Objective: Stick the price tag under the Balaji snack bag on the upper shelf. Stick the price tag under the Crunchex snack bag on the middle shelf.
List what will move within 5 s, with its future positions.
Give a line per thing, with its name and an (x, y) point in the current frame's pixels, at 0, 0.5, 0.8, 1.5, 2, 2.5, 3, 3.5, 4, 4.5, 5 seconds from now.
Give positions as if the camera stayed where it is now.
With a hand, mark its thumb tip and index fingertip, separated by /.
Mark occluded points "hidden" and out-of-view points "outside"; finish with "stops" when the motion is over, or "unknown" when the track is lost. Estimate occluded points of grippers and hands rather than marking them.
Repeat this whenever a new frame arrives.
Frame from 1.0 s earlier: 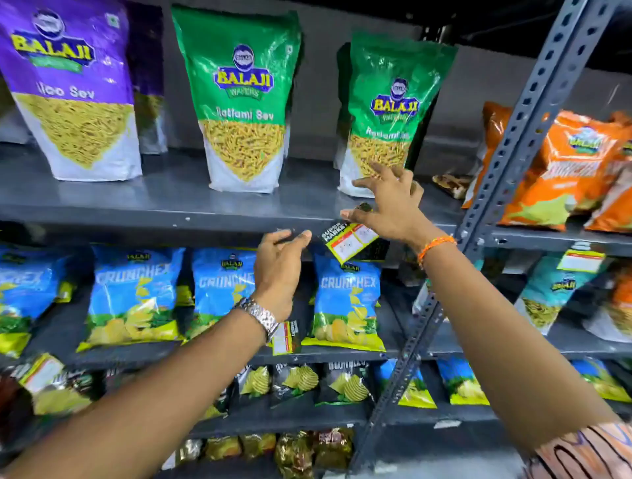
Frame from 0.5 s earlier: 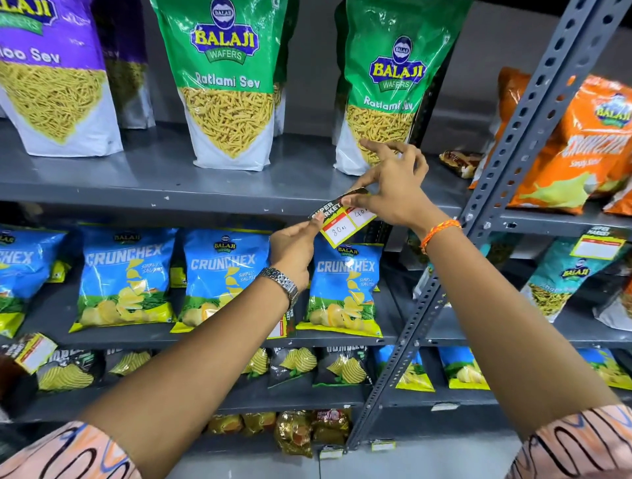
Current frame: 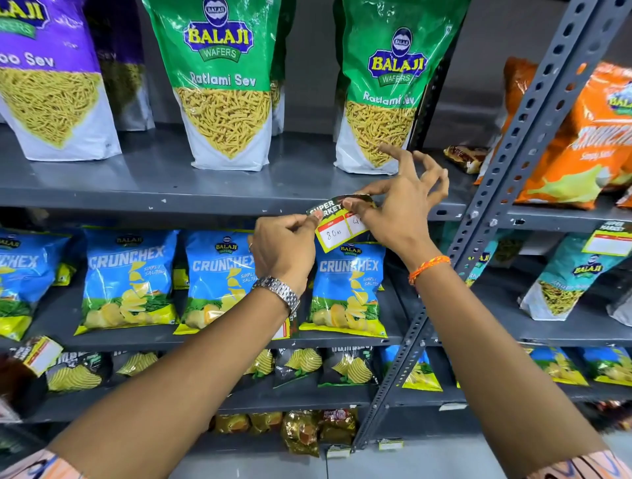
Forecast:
yellow supermarket price tag: (283, 329) (283, 329) (283, 329) (283, 329) (283, 329) (282, 324) (281, 324) (302, 332) (298, 357) (297, 353) (293, 354)
left hand: (314, 208)/(312, 216) (318, 205)/(298, 201) (319, 204)/(299, 203) (259, 212)/(250, 189) (254, 287)/(257, 269) (287, 301)/(291, 300) (280, 302)/(284, 303) (295, 314)/(290, 311) (288, 343)/(280, 341) (285, 340)/(278, 339) (242, 357)/(247, 351)
right hand: (347, 199)/(355, 195) (340, 207)/(362, 215) (339, 206)/(362, 217) (327, 202)/(349, 190) (336, 291)/(347, 296) (290, 334)/(306, 344) (290, 330)/(301, 338) (317, 324)/(328, 323) (308, 346)/(318, 345) (308, 343)/(320, 347) (300, 342)/(314, 336)

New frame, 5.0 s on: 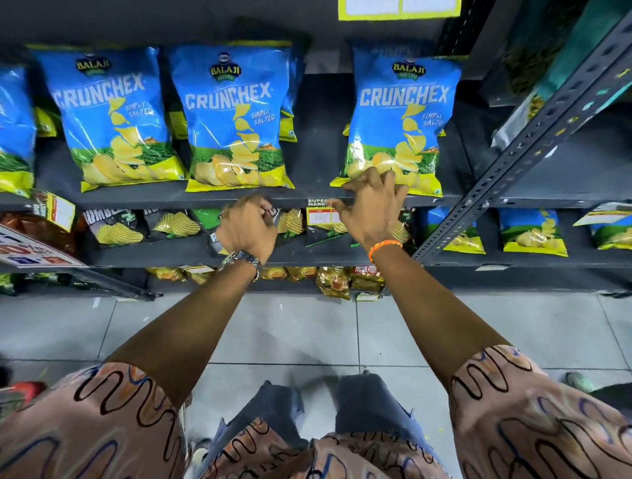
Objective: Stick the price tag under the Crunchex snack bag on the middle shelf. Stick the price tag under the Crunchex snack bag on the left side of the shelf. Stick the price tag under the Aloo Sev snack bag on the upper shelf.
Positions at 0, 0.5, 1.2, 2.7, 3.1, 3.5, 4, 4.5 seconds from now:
yellow supermarket price tag: (56, 209) (56, 209) (57, 214) (32, 214) (20, 215) outside stops
left hand: (266, 217)/(270, 210) (159, 219)/(150, 215) (34, 233)/(49, 234) (16, 203)/(7, 207) outside outside outside outside
right hand: (332, 200)/(349, 193) (218, 202)/(234, 187) (35, 201)/(45, 179) (69, 210)/(85, 201) (47, 208)/(70, 196) outside/(3, 163) outside outside

